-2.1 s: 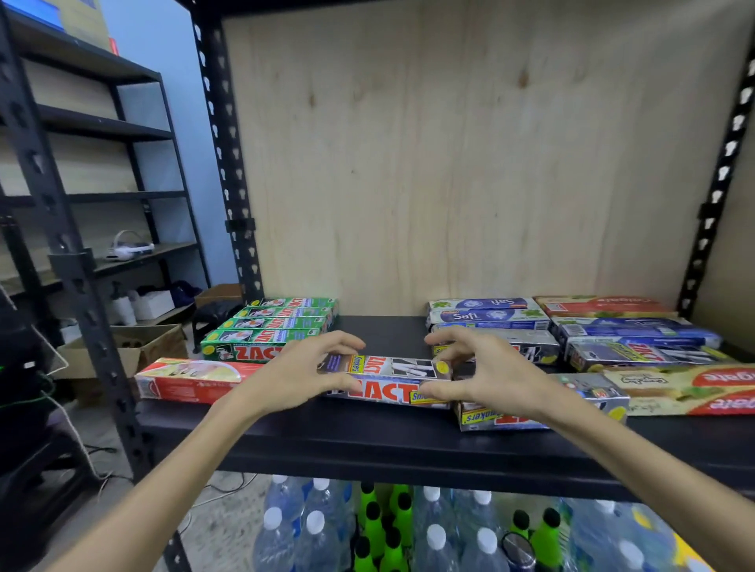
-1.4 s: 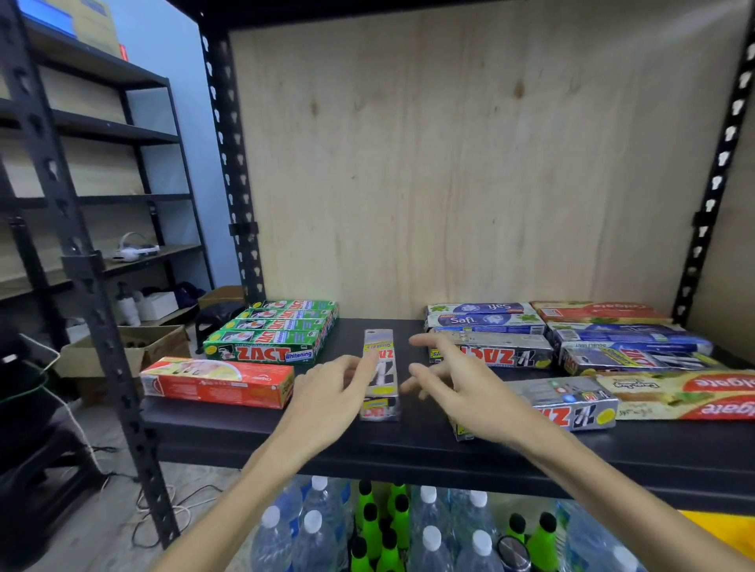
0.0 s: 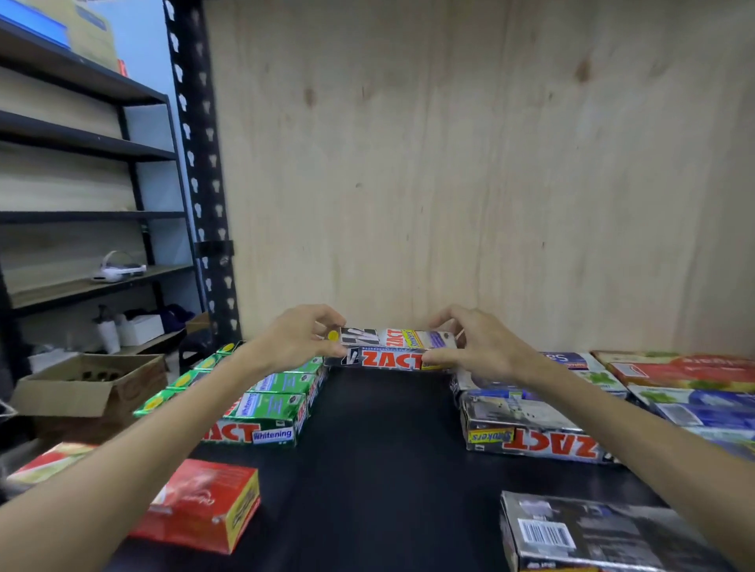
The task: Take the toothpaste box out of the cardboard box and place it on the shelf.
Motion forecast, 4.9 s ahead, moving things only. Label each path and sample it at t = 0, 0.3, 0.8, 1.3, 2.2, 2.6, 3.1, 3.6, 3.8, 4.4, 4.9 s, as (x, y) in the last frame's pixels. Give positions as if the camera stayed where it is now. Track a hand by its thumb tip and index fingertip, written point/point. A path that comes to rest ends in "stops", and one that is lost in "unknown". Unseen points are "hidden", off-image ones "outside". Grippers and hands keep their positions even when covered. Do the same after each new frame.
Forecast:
gray ZACT Smokers toothpaste box: (392, 349) (388, 361) (388, 366) (398, 371) stops
gray ZACT Smokers toothpaste box: (537, 428) (537, 428) (537, 428) (537, 428) (482, 422) (466, 416) (465, 423) (461, 426) (464, 434) (386, 479) (408, 464)
left hand: (343, 354)/(343, 328) (346, 366)/(346, 342) (352, 367)/(337, 346) (423, 384)/(410, 360) (422, 407)/(432, 402) (402, 392)/(408, 398) (392, 394)/(398, 406) (405, 412)/(391, 387) (404, 420)/(407, 417) (427, 491)/(399, 495) (341, 510)/(359, 436)
right hand: (425, 353)/(434, 326) (422, 374)/(433, 338) (419, 373)/(444, 351) (487, 382)/(492, 369) (554, 420)/(546, 414) (544, 433)/(531, 388) (541, 409)/(540, 417) (541, 440)/(536, 392) (532, 447)/(537, 398) (446, 502)/(429, 420) (463, 462)/(449, 378)

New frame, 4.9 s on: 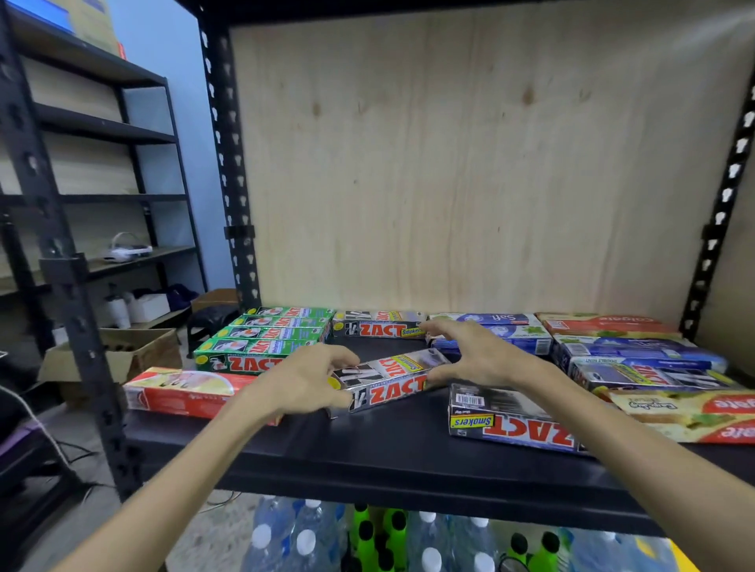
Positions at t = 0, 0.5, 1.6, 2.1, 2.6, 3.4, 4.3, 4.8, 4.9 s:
gray ZACT Smokers toothpaste box: (389, 379) (381, 329) (377, 335) (377, 329) stops
gray ZACT Smokers toothpaste box: (519, 421) (519, 421) (519, 421) (533, 420) (464, 398) (438, 387) (380, 351) (375, 348) (375, 348)
left hand: (346, 402)/(356, 362) (345, 330)/(348, 311) (355, 337)/(348, 306) (480, 416)/(472, 378) (415, 376)/(416, 389) (387, 356)/(388, 363) (352, 349)/(342, 321) (343, 345)/(337, 323) (344, 345)/(337, 321)
right hand: (426, 376)/(420, 326) (413, 342)/(415, 309) (409, 338)/(418, 305) (512, 382)/(513, 377) (531, 440)/(516, 384) (508, 400)/(498, 367) (419, 359)/(422, 324) (412, 357)/(419, 316) (413, 357)/(419, 317)

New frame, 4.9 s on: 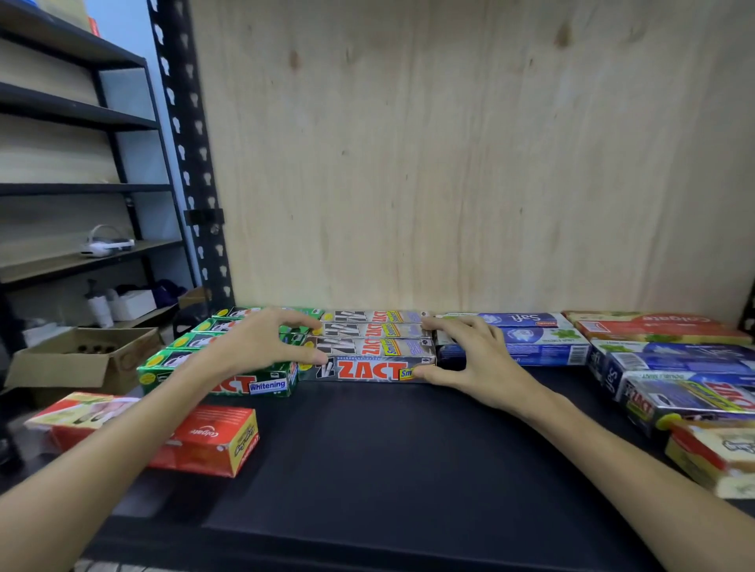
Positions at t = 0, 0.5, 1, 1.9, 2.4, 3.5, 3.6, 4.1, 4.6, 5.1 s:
gray ZACT Smokers toothpaste box: (698, 401) (698, 401) (698, 401) (637, 398) (494, 414) (441, 470) (437, 466) (404, 416) (368, 382) (368, 383)
left hand: (330, 358)/(323, 326) (369, 363)/(355, 305) (537, 399)/(508, 343) (634, 411)/(626, 407) (452, 449)/(435, 414) outside/(442, 440) (487, 558)/(427, 436) (342, 422)/(342, 379) (310, 392)/(313, 345) (311, 397)/(319, 344)
right hand: (418, 371)/(425, 319) (435, 373)/(451, 323) (608, 385)/(635, 331) outside (589, 453)/(596, 388) (531, 542)/(490, 533) (532, 504)/(489, 486) (441, 430)/(461, 352) (395, 399)/(408, 333) (393, 398)/(422, 332)

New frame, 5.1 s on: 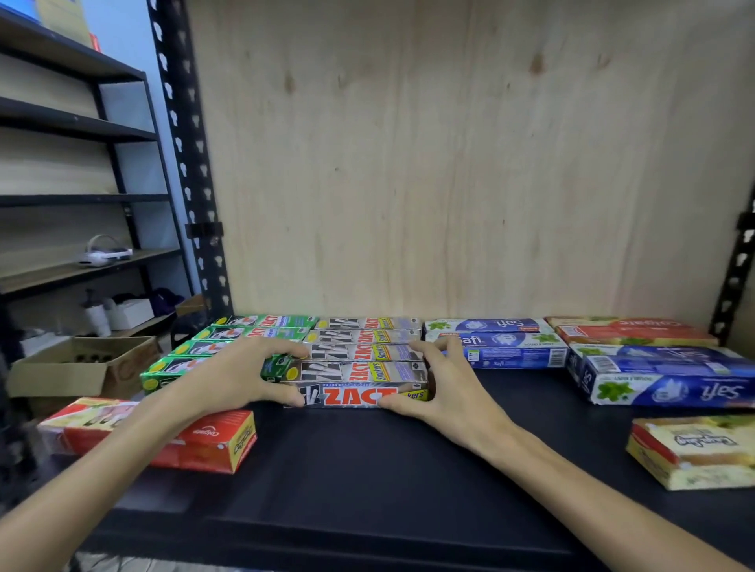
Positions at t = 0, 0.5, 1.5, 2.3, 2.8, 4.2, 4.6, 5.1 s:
gray ZACT Smokers toothpaste box: (357, 384) (377, 390) (377, 390) (377, 390) (377, 390) (351, 383) stops
blue Safi toothpaste box: (498, 349) (498, 349) (530, 373) (523, 378) (520, 379) (532, 376) stops
left hand: (306, 399)/(313, 350) (422, 362)/(413, 329) (481, 367)/(463, 333) (430, 347)/(407, 325) (431, 362)/(407, 328) (295, 408)/(299, 334) (296, 404)/(299, 333) (436, 334)/(427, 321)
right hand: (382, 400)/(410, 338) (493, 347)/(506, 322) (577, 369)/(561, 346) (585, 372)/(564, 348) (580, 373)/(558, 348) (391, 391)/(406, 359) (394, 390)/(417, 330) (521, 325)/(514, 304)

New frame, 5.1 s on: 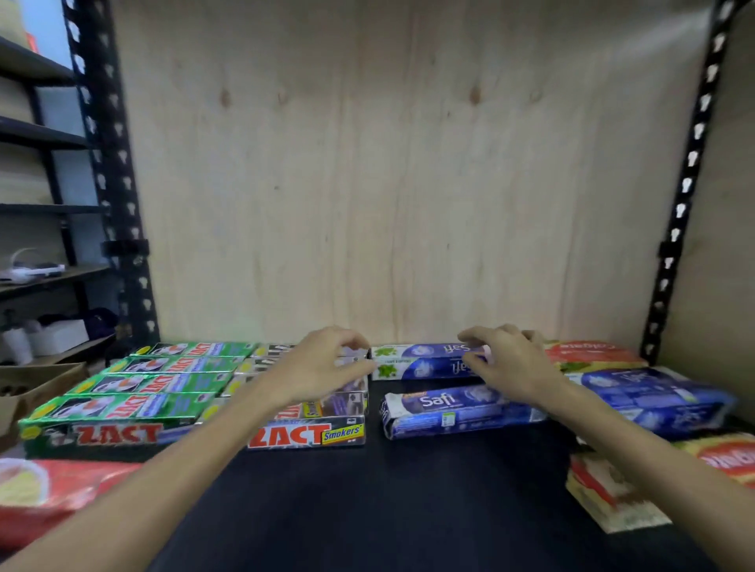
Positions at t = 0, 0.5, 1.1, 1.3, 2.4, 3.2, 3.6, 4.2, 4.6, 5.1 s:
blue Safi toothpaste box: (460, 410) (460, 410) (460, 410) (460, 410) (460, 410) (460, 410) (460, 410) (461, 399) (442, 376) (436, 376)
blue Safi toothpaste box: (427, 361) (437, 364) (443, 352) (463, 355) (433, 406) (425, 360) (426, 361) (438, 352) stops
left hand: (377, 363)/(370, 348) (401, 371)/(389, 349) (406, 361)/(394, 344) (419, 353)/(411, 333) (418, 463)/(419, 403) (386, 366)/(392, 348) (385, 367)/(377, 339) (431, 414)/(404, 393) (406, 381)/(393, 344) (391, 388)/(382, 346)
right hand: (465, 351)/(459, 329) (470, 370)/(471, 342) (477, 346)/(489, 329) (502, 361)/(520, 342) (483, 402)/(473, 332) (452, 365)/(455, 345) (450, 360)/(472, 335) (497, 419)/(487, 378) (467, 394)/(473, 356) (465, 389)/(471, 343)

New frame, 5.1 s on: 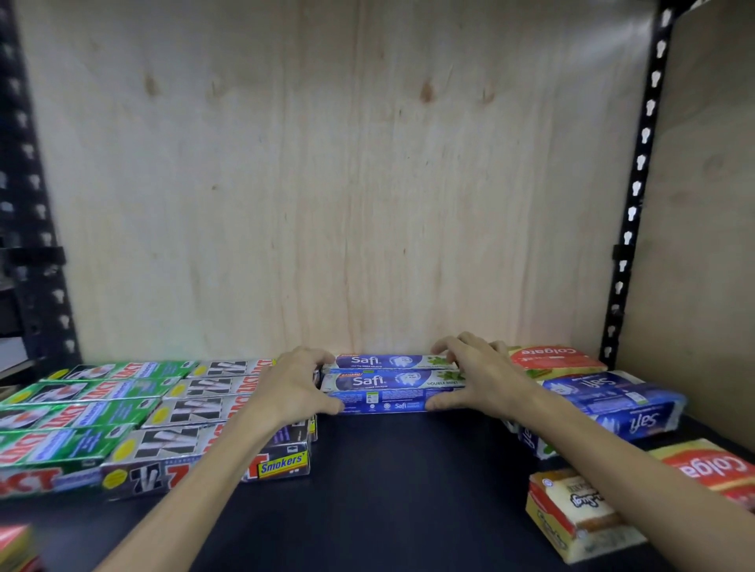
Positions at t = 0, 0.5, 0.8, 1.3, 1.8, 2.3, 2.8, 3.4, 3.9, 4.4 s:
blue Safi toothpaste box: (608, 413) (608, 413) (605, 424) (498, 443) (452, 437) (443, 429) (446, 465) (406, 545) (428, 440) (400, 414)
left hand: (344, 406)/(336, 360) (369, 385)/(355, 347) (405, 396)/(403, 368) (414, 434)/(408, 395) (373, 406)/(372, 404) (416, 457)/(372, 402) (406, 461)/(389, 431) outside/(376, 512) (390, 462)/(378, 403) (356, 424)/(342, 371)
right hand: (423, 403)/(431, 352) (476, 365)/(479, 345) (594, 416)/(569, 382) (482, 438)/(476, 399) (496, 395)/(488, 396) (497, 457)/(477, 389) (480, 470)/(495, 427) (503, 524)/(472, 495) (472, 464)/(469, 405) (437, 426)/(446, 361)

